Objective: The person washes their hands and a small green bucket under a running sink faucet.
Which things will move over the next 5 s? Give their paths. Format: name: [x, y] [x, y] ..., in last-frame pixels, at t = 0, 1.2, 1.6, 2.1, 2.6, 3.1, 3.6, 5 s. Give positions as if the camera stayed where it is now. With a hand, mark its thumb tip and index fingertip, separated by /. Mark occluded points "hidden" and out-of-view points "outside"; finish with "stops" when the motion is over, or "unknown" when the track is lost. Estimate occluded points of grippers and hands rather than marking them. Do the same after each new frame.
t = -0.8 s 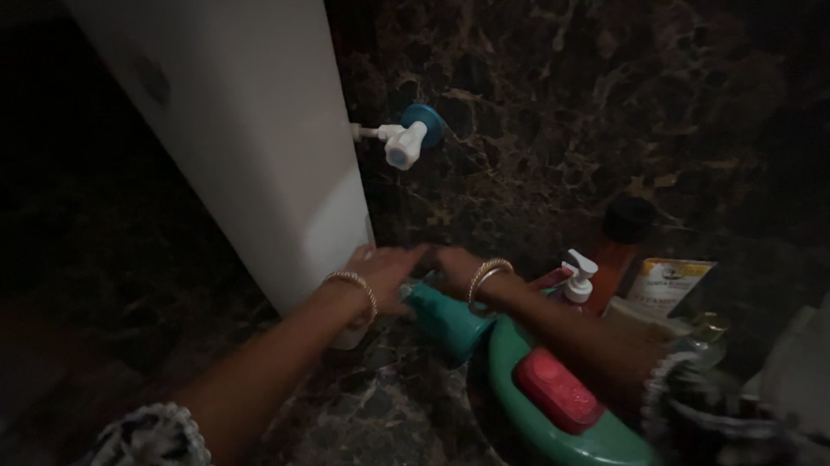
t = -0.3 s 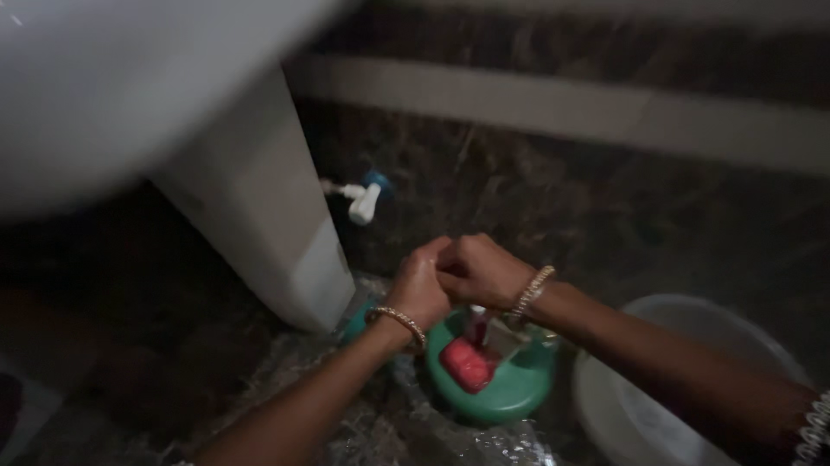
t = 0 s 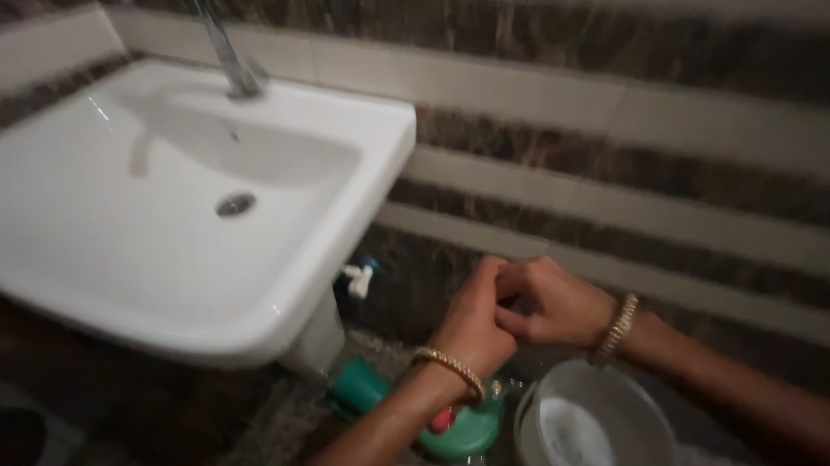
chrome faucet handle: [255, 74] [73, 19] outside stops
left hand: [504, 322]/[510, 271] [226, 177]/[217, 180] [175, 189]/[188, 186] [185, 229]/[215, 205] [220, 338]/[258, 304] [154, 282]/[173, 238] [286, 308]/[305, 299] [190, 263]/[207, 220]
right hand: [496, 316]/[493, 306] [220, 178]/[229, 145] [272, 230]/[265, 227] [243, 196]/[228, 195] [229, 265]/[230, 279] [224, 247]/[228, 251] [195, 215]/[196, 230] [240, 225]/[243, 232]

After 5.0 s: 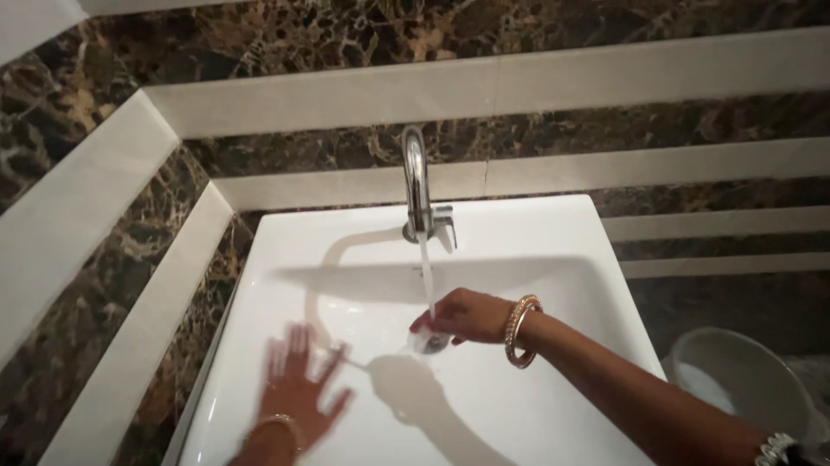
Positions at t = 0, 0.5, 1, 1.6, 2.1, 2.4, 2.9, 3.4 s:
chrome faucet handle: [446, 221] [446, 221] [441, 232] [421, 226] stops
left hand: [366, 387]/[356, 337] [547, 393]/[523, 341] [437, 392]/[438, 386] [424, 339]/[423, 340] [408, 292]/[412, 291] [407, 301]/[409, 299] [411, 301]/[416, 298] [413, 295]/[408, 280]
right hand: [426, 328]/[418, 334] [441, 279]/[462, 287] [447, 255]/[456, 267] [400, 263]/[382, 297] [392, 264]/[376, 293] [399, 264]/[384, 297] [402, 265]/[385, 300] [400, 260]/[390, 292]

